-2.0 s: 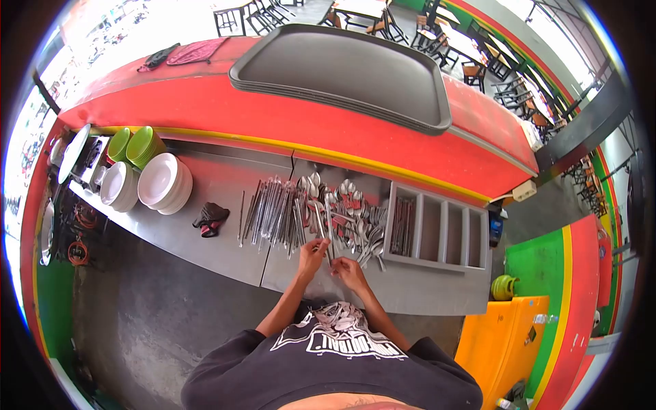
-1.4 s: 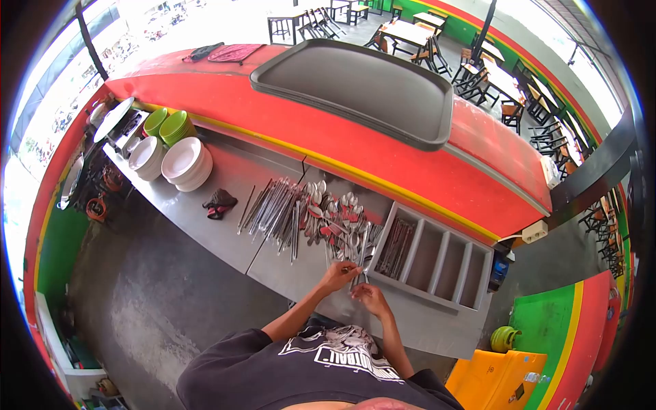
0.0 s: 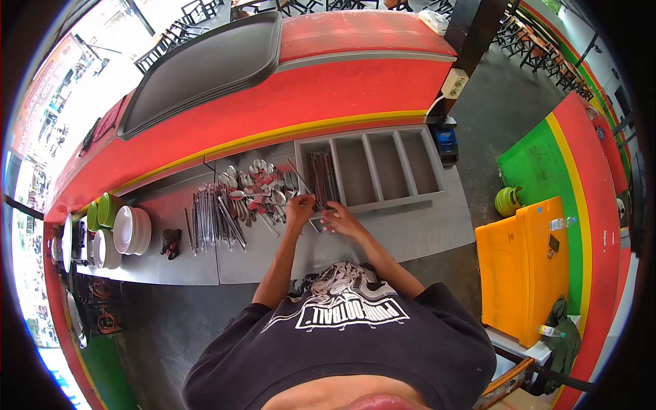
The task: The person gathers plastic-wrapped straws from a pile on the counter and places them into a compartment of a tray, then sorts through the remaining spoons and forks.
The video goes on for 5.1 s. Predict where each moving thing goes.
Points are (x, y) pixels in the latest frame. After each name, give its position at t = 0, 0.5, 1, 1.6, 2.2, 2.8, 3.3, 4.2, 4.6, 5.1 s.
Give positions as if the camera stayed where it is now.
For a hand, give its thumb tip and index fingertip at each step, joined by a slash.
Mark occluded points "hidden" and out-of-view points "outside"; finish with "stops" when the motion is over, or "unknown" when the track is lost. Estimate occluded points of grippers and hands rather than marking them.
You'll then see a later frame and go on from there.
bunch of plastic-wrapped straws: hidden hidden hidden (222, 225) (226, 219) (257, 205) (304, 180) (318, 174) hidden hidden
left hand: (313, 196)/(311, 198) (315, 200)/(311, 198) (241, 224)/(239, 223) (230, 245)/(231, 243) (235, 240)/(236, 241) (259, 227)/(260, 227) (309, 203)/(308, 205) (315, 197)/(310, 192) (286, 222)/(286, 221) (243, 247)/(235, 247)
right hand: (322, 212)/(327, 204) (317, 214)/(320, 208) (262, 225)/(263, 223) (236, 241)/(243, 240) (242, 252)/(247, 250) (265, 240)/(267, 240) (312, 215)/(313, 218) (322, 206)/(322, 202) (308, 212)/(309, 213) (253, 239)/(254, 237)

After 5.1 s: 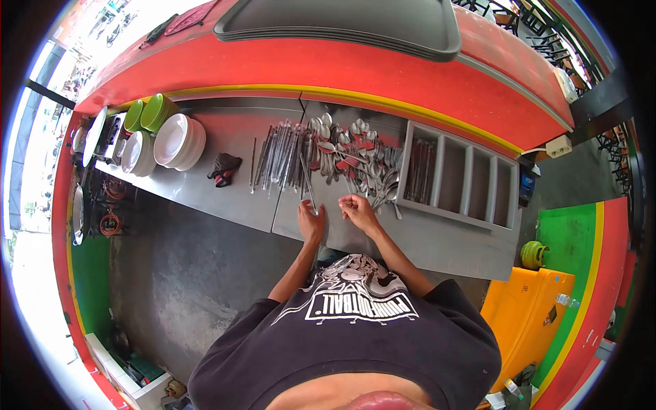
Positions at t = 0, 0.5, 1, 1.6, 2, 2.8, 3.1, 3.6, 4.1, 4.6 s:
bunch of plastic-wrapped straws: (308, 184) (301, 165) (307, 162) (300, 158) (313, 160) (416, 173) (431, 166) (429, 163) hidden hidden
left hand: (319, 206)/(310, 202) (300, 194)/(297, 195) (301, 191)/(297, 190) (294, 185)/(292, 188) (310, 189)/(311, 196) (399, 201)/(397, 200) (418, 193)/(415, 189) (415, 189)/(414, 181) (389, 188)/(387, 184) (319, 192)/(315, 190)
right hand: (340, 204)/(340, 202) (307, 197)/(310, 192) (303, 187)/(305, 188) (298, 176)/(299, 177) (311, 180)/(311, 183) (403, 195)/(400, 198) (424, 192)/(421, 196) (421, 187)/(419, 184) (400, 189)/(397, 186) (333, 189)/(333, 189)

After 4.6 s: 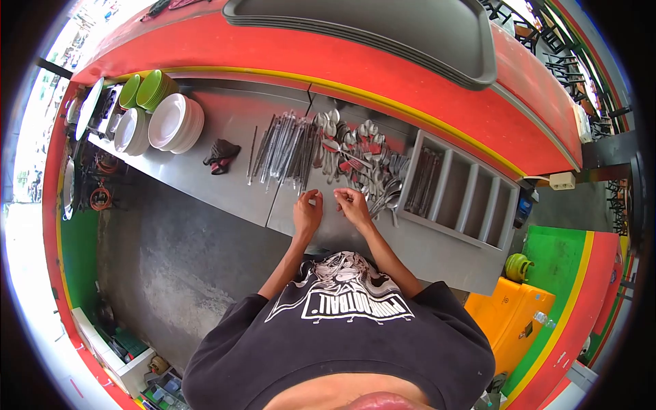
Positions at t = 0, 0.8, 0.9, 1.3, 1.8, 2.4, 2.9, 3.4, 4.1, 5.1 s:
bunch of plastic-wrapped straws: hidden (306, 164) (307, 163) (307, 165) (342, 160) (428, 177) (435, 173) hidden hidden hidden
left hand: (320, 195)/(316, 193) (303, 194)/(302, 192) (304, 194)/(302, 192) (301, 194)/(300, 192) (325, 190)/(327, 188) (408, 204)/(405, 202) (420, 201)/(415, 196) (403, 202)/(400, 198) (305, 196)/(299, 194) (297, 193)/(296, 191)
right hand: (336, 194)/(335, 193) (305, 182)/(308, 187) (306, 183)/(308, 189) (303, 185)/(308, 190) (328, 180)/(330, 183) (415, 199)/(412, 203) (426, 195)/(422, 198) (422, 199)/(420, 198) (324, 194)/(324, 193) (298, 186)/(298, 191)

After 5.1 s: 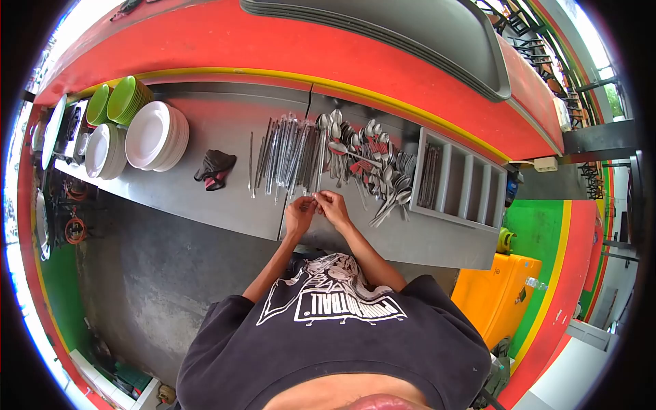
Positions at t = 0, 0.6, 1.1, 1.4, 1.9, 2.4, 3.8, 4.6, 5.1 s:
bunch of plastic-wrapped straws: (319, 164) (379, 164) (431, 179) (443, 181) (441, 177) hidden hidden hidden hidden
bunch of plastic-wrapped straws: hidden hidden hidden hidden hidden hidden (311, 168) (309, 166) (361, 202)
left hand: (315, 202)/(312, 200) (366, 199)/(364, 195) (415, 211)/(414, 208) (429, 209)/(427, 207) (427, 209)/(422, 203) (392, 221)/(388, 218) (301, 193)/(299, 192) (307, 209)/(306, 205) (351, 223)/(351, 222)
right hand: (315, 194)/(313, 200) (372, 194)/(365, 196) (422, 206)/(414, 206) (434, 203)/(426, 206) (436, 205)/(433, 200) (399, 221)/(393, 220) (309, 194)/(313, 192) (315, 192)/(317, 194) (354, 227)/(351, 225)

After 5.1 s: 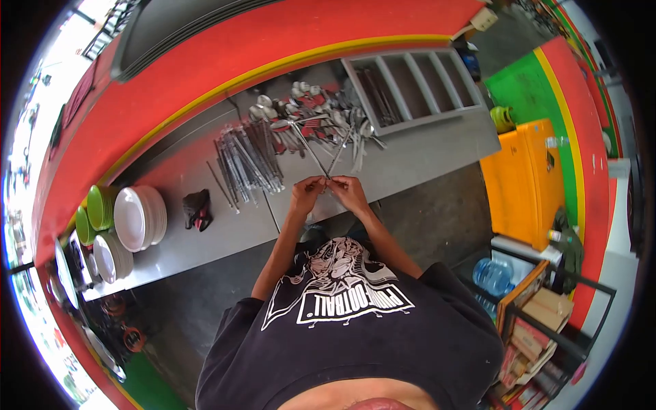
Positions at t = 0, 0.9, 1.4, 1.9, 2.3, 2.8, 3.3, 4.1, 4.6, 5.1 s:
bunch of plastic-wrapped straws: (322, 156) (386, 86) hidden hidden hidden hidden hidden hidden hidden hidden
bunch of plastic-wrapped straws: hidden hidden hidden hidden (261, 154) (263, 162) (276, 144) (384, 86) (382, 84) hidden
left hand: (324, 181)/(325, 179) (395, 111)/(389, 111) (384, 118)/(375, 116) (294, 182)/(291, 182) (273, 197)/(272, 196) (277, 193)/(279, 193) (296, 169)/(297, 169) (396, 105)/(392, 112) (390, 105)/(378, 105) (313, 153)/(311, 151)
right hand: (329, 182)/(327, 182) (400, 112)/(395, 115) (392, 114)/(392, 104) (306, 163)/(305, 160) (272, 175)/(280, 171) (280, 178)/(286, 180) (303, 169)/(301, 179) (398, 110)/(392, 119) (399, 109)/(398, 101) (326, 139)/(324, 131)

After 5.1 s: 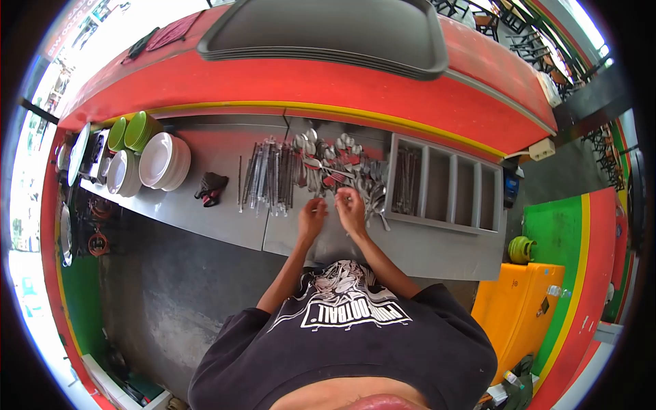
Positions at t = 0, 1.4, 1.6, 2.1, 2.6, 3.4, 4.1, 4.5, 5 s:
bunch of plastic-wrapped straws: hidden (302, 176) (330, 175) (400, 185) (414, 178) hidden hidden hidden hidden
bunch of plastic-wrapped straws: hidden hidden hidden hidden hidden hidden (283, 179) (304, 170) (373, 179)
left hand: (323, 203)/(322, 200) (299, 205)/(297, 205) (322, 203)/(320, 204) (393, 210)/(388, 211) (414, 197)/(406, 191) (307, 200)/(305, 199) (281, 206)/(281, 206) (300, 204)/(302, 201) (362, 212)/(363, 210)
right hand: (337, 197)/(340, 190) (301, 211)/(301, 215) (324, 210)/(323, 213) (392, 217)/(388, 220) (418, 205)/(412, 207) (344, 196)/(349, 188) (287, 204)/(288, 207) (301, 195)/(296, 201) (364, 203)/(357, 210)

